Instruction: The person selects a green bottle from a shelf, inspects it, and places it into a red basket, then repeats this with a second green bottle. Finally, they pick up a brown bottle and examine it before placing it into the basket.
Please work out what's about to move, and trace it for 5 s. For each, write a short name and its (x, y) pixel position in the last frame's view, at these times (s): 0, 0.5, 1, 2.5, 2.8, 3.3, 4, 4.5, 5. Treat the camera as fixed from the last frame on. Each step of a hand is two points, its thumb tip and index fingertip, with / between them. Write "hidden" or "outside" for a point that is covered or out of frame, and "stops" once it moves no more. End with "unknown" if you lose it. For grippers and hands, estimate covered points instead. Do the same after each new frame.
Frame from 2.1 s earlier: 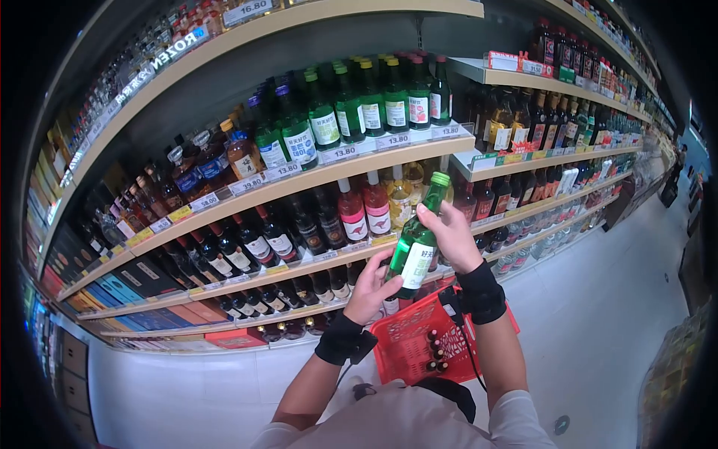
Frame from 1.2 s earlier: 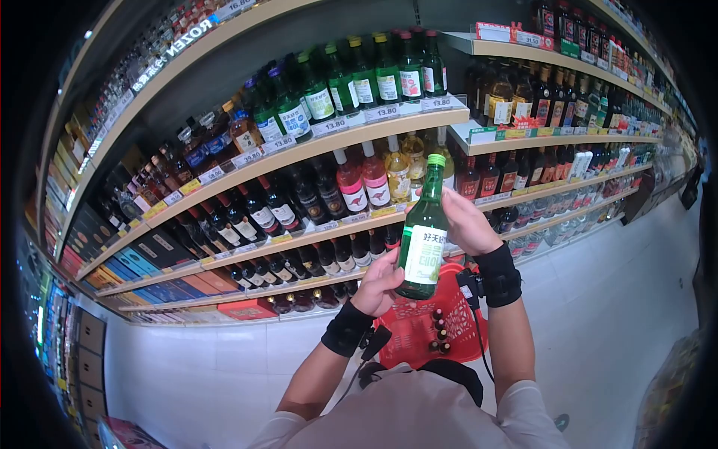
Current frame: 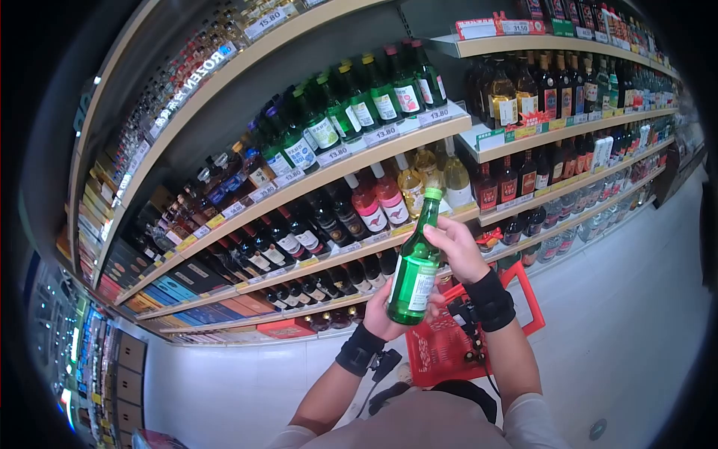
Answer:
green soju bottle with green cap: (415, 265) (406, 261) (368, 270) (334, 300) (349, 311) (382, 336) (446, 339) (460, 349) (457, 346)
left hand: (388, 274)/(429, 272) (388, 285)/(397, 267) (343, 281)/(371, 277) (314, 303)/(341, 311) (336, 325)/(352, 312) (364, 337)/(381, 341) (377, 330)/(387, 343) (383, 342)/(390, 355) (391, 349)/(396, 358)
right hand: (427, 229)/(418, 228) (408, 230)/(407, 229) (364, 237)/(359, 229) (335, 272)/(345, 265) (362, 278)/(368, 284) (407, 307)/(411, 313) (456, 343)/(467, 343) (467, 356)/(476, 358) (463, 354)/(471, 356)

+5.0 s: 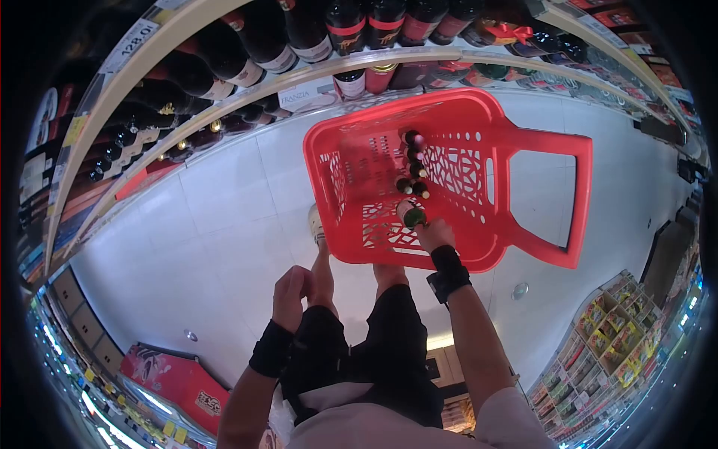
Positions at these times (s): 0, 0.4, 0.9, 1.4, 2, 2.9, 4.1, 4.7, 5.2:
green soju bottle with green cap: (412, 214) (405, 188) (401, 171) (403, 182) (402, 184) stops
left hand: (296, 267)/(311, 284) (317, 268)/(327, 282) (316, 268)/(325, 276) (320, 259)/(327, 263) (314, 258)/(320, 261) (238, 314)/(242, 315) unknown
right hand: (418, 225)/(429, 228) (408, 198)/(419, 195) (403, 174)/(412, 175) (400, 172)/(412, 171) (399, 175)/(412, 171) (430, 231)/(427, 224) (519, 321)/(525, 318) (576, 264)/(589, 266) (670, 297)/(663, 287)

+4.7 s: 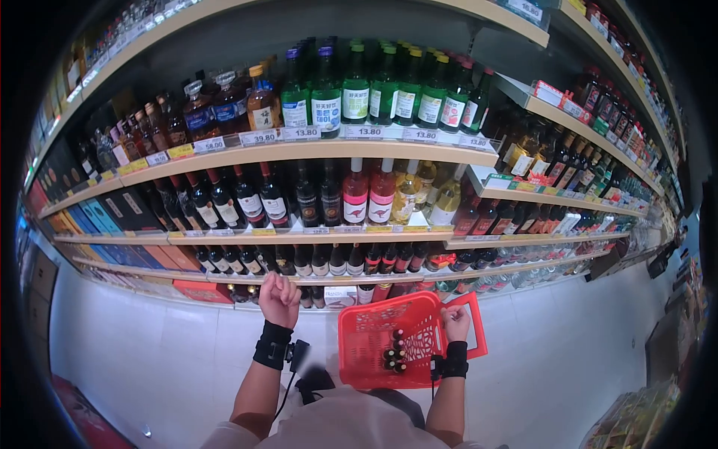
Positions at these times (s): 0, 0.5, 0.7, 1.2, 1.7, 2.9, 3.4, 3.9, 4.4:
green soju bottle with purple cap: (325, 100) (325, 100) (325, 100) (325, 100) (325, 93) (388, 182) (409, 262) (427, 268) (441, 270)
left hand: (270, 273)/(277, 288) (261, 253)/(267, 262) (251, 246)/(257, 257) (223, 243)/(228, 254) (218, 247)/(224, 258) (286, 244)/(289, 246) (389, 291)/(391, 263) (411, 292)/(416, 272) (434, 306)/(426, 274)
right hand: (442, 311)/(448, 310) (442, 281)/(440, 282) (437, 241)/(436, 242) (362, 136)/(368, 133) (314, 99)/(341, 74) (379, 184)/(401, 166) (400, 269)/(416, 241) (449, 277)/(445, 256) (462, 279)/(452, 263)

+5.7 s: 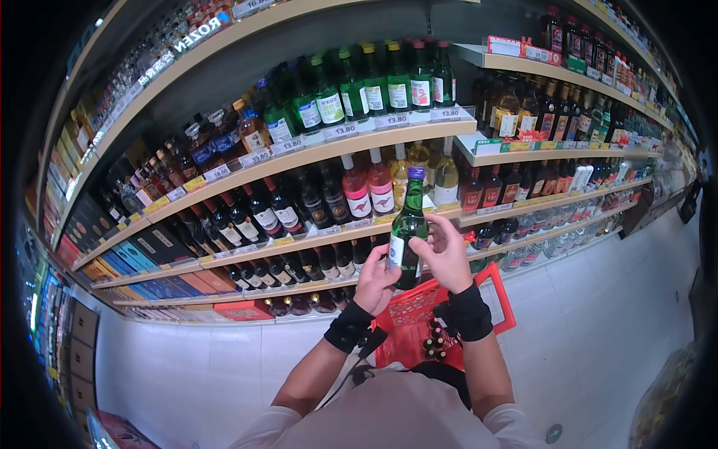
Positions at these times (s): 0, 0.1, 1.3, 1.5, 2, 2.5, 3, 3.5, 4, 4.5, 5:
green soju bottle with purple cap: (408, 236) (399, 236) (410, 248) (408, 252) (412, 255) (403, 268) (380, 272) (364, 293) (403, 309) (426, 348) (426, 357)
left hand: (399, 267)/(397, 245) (376, 257)/(402, 247) (383, 264)/(410, 254) (390, 273)/(399, 240) (395, 282)/(401, 250) (379, 279)/(397, 270) (358, 284)/(367, 270) (330, 291)/(352, 294) (286, 291)/(285, 306) (304, 301)/(301, 311) (329, 316)/(332, 317)
right hand: (417, 239)/(422, 218) (431, 228)/(426, 215) (418, 226)/(416, 213) (423, 249)/(412, 227) (427, 245)/(417, 219) (424, 229)/(415, 225) (385, 231)/(392, 227) (370, 252)/(376, 253) (402, 299)/(417, 301) (427, 340)/(442, 342) (430, 351)/(434, 357)

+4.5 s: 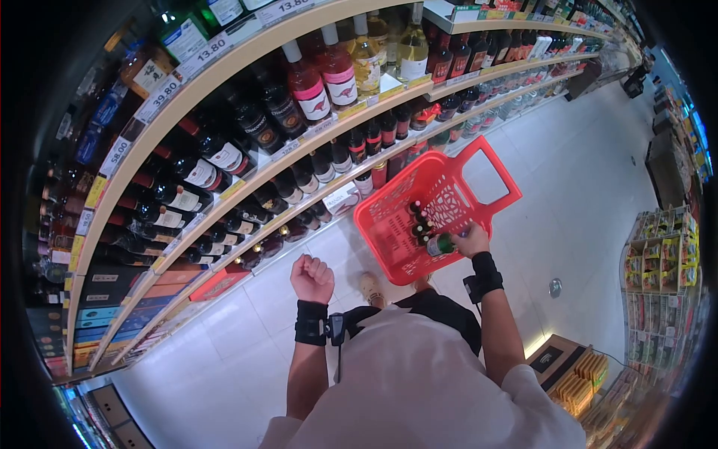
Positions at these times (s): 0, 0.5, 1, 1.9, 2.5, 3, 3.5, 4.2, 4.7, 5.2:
green soju bottle with purple cap: (444, 244) (435, 249) (422, 252) (408, 232) (408, 218) stops
left hand: (302, 255)/(305, 269) (335, 255)/(340, 256) (363, 254)/(366, 255) (371, 266)/(373, 266) (370, 268)/(372, 266) (374, 265)/(377, 263) (370, 257)/(373, 258) (314, 263)/(317, 275) (274, 274)/(270, 270) (238, 277)/(240, 276)
right hand: (452, 237)/(466, 233) (444, 243)/(449, 248) (425, 248)/(433, 251) (408, 228)/(415, 228) (407, 218)/(414, 212) (409, 218)/(415, 213) (414, 219)/(419, 217) (439, 245)/(441, 243) (445, 232)/(445, 229) (435, 221)/(436, 219)

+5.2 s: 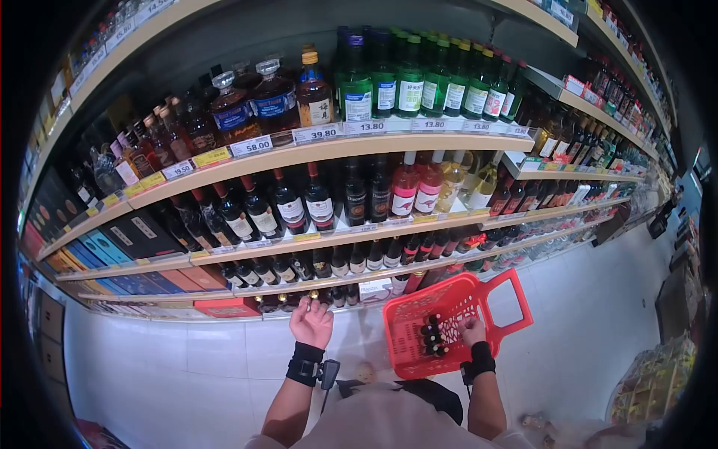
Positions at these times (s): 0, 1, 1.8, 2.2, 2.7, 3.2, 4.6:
green soju bottle with purple cap: (356, 85) (356, 85) (356, 85) (356, 85) (356, 85) (355, 85) (494, 238)
left hand: (304, 303)/(307, 304) (350, 304)/(355, 322) (328, 275)/(337, 286) (317, 262)/(311, 261) (286, 256)/(296, 259) (287, 255)/(287, 252) (452, 274)/(458, 261)
right hand: (460, 326)/(461, 324) (483, 298)/(485, 297) (498, 216)/(494, 225) (459, 157)/(459, 161) (385, 97)/(394, 89) (338, 98)/(372, 79) (494, 245)/(496, 224)

